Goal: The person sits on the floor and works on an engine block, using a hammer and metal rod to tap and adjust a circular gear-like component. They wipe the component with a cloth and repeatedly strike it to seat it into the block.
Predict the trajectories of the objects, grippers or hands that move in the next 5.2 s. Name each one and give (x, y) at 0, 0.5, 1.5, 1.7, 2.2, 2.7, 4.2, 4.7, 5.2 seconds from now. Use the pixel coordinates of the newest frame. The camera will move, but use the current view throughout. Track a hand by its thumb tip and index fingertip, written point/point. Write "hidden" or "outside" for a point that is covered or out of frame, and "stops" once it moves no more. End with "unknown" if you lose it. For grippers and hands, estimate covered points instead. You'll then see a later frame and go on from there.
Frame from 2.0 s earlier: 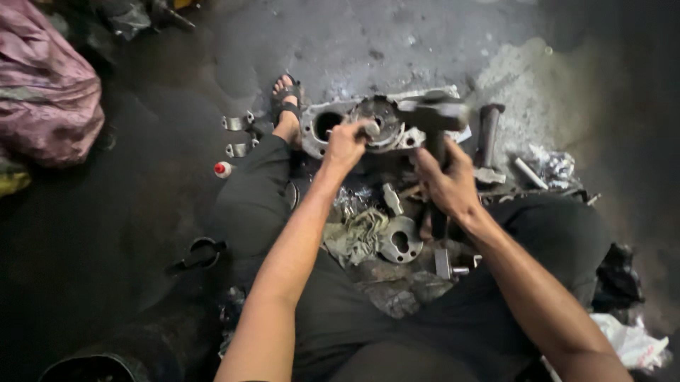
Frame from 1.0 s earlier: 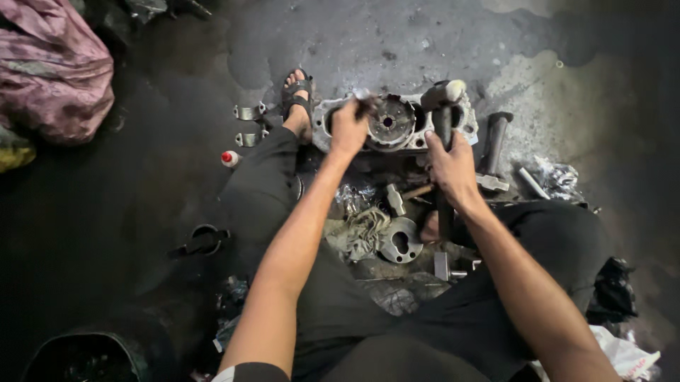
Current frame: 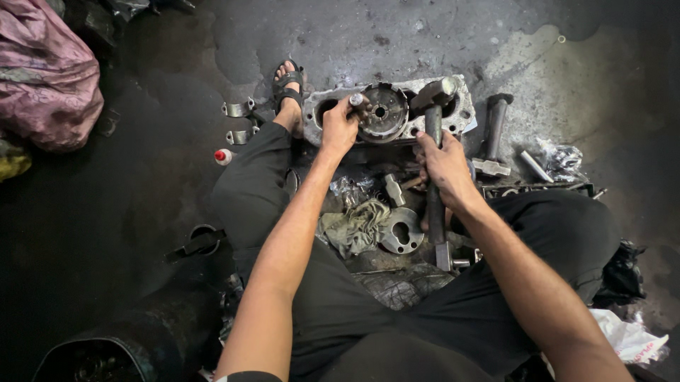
large dark-handled sledge hammer: (433, 140) (427, 145) (398, 127) (414, 134) (439, 153) (433, 148) (427, 149) stops
short steel punch rod: (355, 104) (356, 104) (371, 109) (371, 108) (349, 99) (361, 123) (357, 107) stops
left hand: (360, 114)/(365, 99) (359, 114)/(365, 98) (367, 112)/(377, 99) (365, 114)/(372, 95) (352, 108)/(347, 97) (364, 113)/(358, 112) (365, 115)/(367, 101) stops
right hand: (419, 134)/(422, 141) (413, 139)/(416, 146) (398, 129)/(418, 123) (403, 138)/(409, 139) (429, 131)/(426, 147) (423, 132)/(421, 148) (416, 134)/(415, 150) stops

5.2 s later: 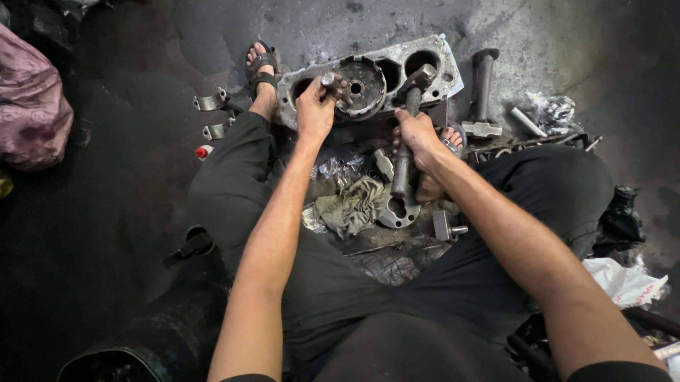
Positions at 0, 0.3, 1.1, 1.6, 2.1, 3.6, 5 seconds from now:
large dark-handled sledge hammer: (409, 117) (409, 116) (418, 101) (591, 53) (434, 105) (419, 139) (420, 117)
short steel punch rod: (327, 83) (328, 83) (354, 89) (365, 87) (346, 74) (341, 84) (327, 75)
left hand: (340, 92)/(340, 78) (340, 92)/(340, 79) (348, 99)/(353, 79) (355, 96)/(364, 77) (344, 86)/(350, 65) (342, 94)/(348, 76) (337, 83)/(337, 70)
right hand: (397, 108)/(397, 124) (396, 107)/(397, 122) (405, 96)/(412, 104) (524, 76)/(519, 60) (417, 105)/(421, 113) (407, 136)/(412, 143) (410, 112)/(411, 126)

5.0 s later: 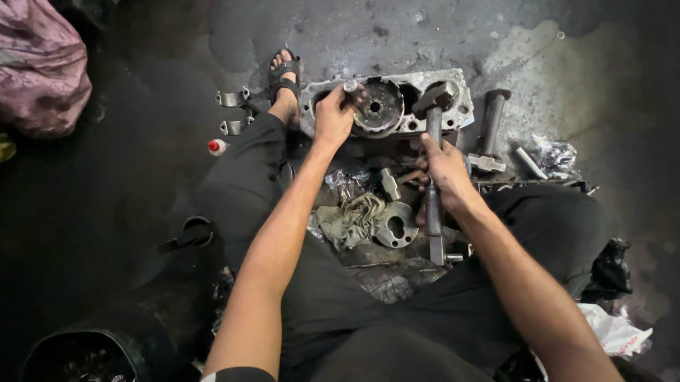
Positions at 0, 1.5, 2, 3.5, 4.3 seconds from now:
large dark-handled sledge hammer: (433, 143) (545, 97) (432, 135) (402, 132) hidden
short steel punch rod: (350, 91) (373, 107) (355, 90) (368, 108) (376, 91)
left hand: (358, 100)/(360, 87) (365, 116)/(376, 99) (359, 100)/(364, 84) (360, 111)/(369, 102) (371, 99)/(379, 78)
right hand: (425, 137)/(424, 151) (521, 104)/(481, 115) (420, 134)/(419, 146) (394, 142)/(407, 144) (427, 95)/(416, 96)

